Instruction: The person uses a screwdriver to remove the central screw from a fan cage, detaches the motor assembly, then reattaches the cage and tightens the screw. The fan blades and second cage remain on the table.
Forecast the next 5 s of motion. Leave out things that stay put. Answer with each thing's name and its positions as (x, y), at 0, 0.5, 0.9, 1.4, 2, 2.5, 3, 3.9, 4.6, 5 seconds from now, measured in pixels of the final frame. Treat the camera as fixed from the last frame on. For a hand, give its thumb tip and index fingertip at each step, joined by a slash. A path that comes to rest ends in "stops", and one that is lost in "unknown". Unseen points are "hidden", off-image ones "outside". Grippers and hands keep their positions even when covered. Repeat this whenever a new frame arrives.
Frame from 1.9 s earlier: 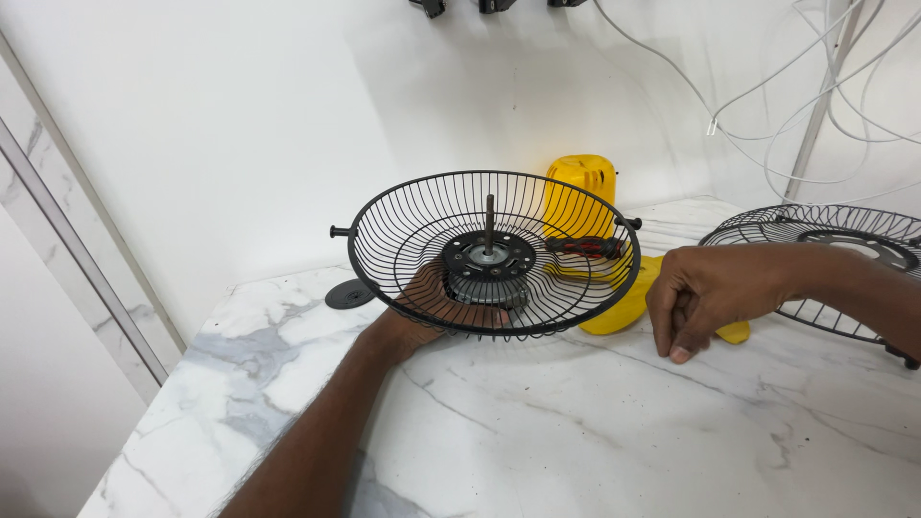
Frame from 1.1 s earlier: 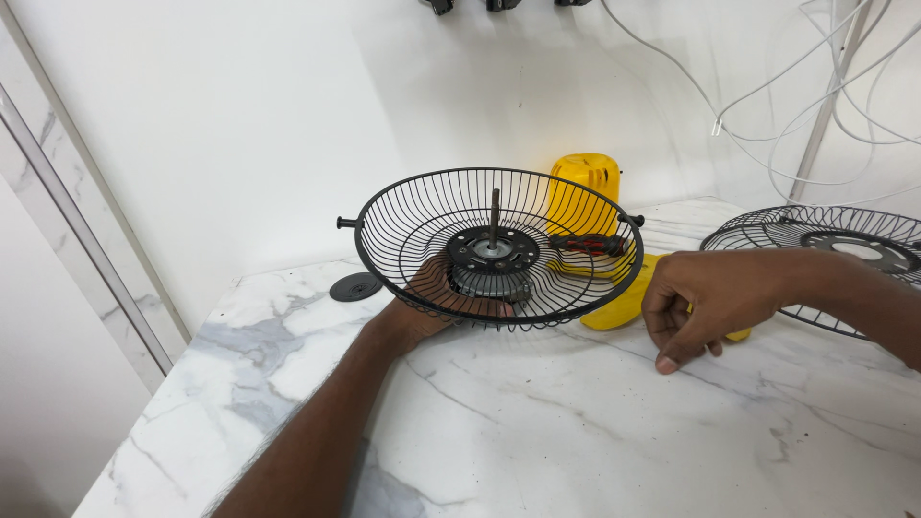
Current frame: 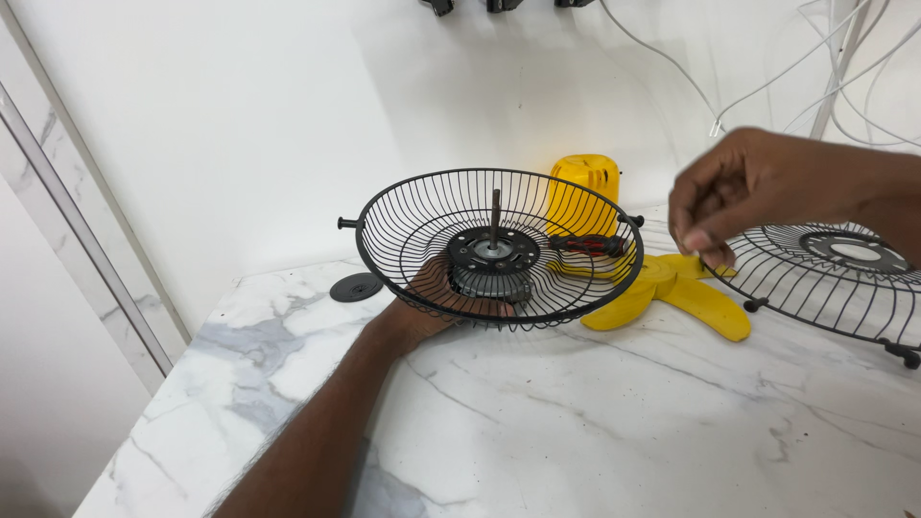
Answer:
small screw: (682, 252) (532, 232) (519, 244) stops
right hand: (687, 252)/(684, 243) (543, 230)/(537, 222) (527, 248)/(527, 239) (526, 245)/(521, 236) (516, 253)/(526, 241) (521, 253)/(517, 243) stops

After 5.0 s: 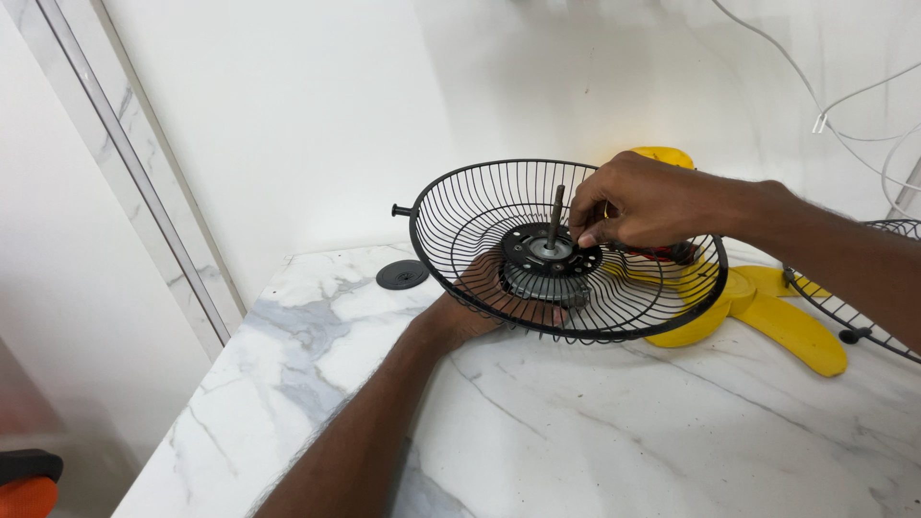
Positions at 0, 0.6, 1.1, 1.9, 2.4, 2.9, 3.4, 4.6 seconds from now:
red and black screwdriver: (627, 249) (627, 249) (627, 249) (627, 249) (618, 246) (723, 150) (713, 116) (643, 148)
left hand: (563, 321)/(542, 258) (563, 310)/(538, 246) (562, 316)/(546, 254) (563, 318)/(544, 256) (565, 321)/(558, 263) (503, 332)/(518, 272) (342, 204)/(352, 222) (556, 261)/(544, 242)
right hand: (580, 250)/(571, 237) (636, 183)/(654, 175) (650, 196)/(649, 175) (658, 147)/(654, 143) (667, 261)/(650, 237) (697, 121)/(716, 104) (688, 51)/(702, 35) (594, 99)/(642, 23)

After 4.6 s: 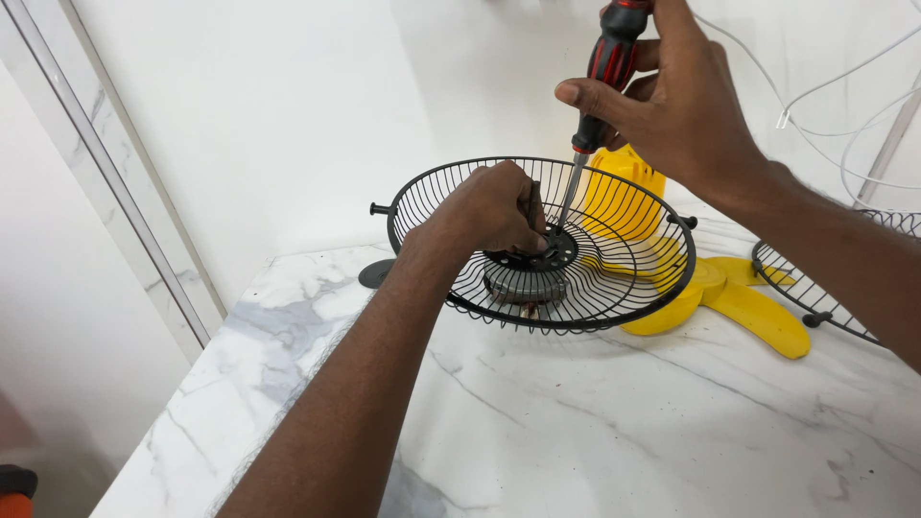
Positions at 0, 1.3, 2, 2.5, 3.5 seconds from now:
red and black screwdriver: (591, 129) (572, 122) (576, 127) (578, 125) (572, 134)
left hand: (540, 254)/(528, 235) (563, 218)/(564, 212) (564, 233)/(553, 227) (560, 229)/(561, 215) (564, 243)/(552, 222)
right hand: (569, 92)/(613, 17) (556, 136)/(545, 105) (563, 133)/(539, 110) (558, 154)/(570, 128) (549, 166)/(569, 140)

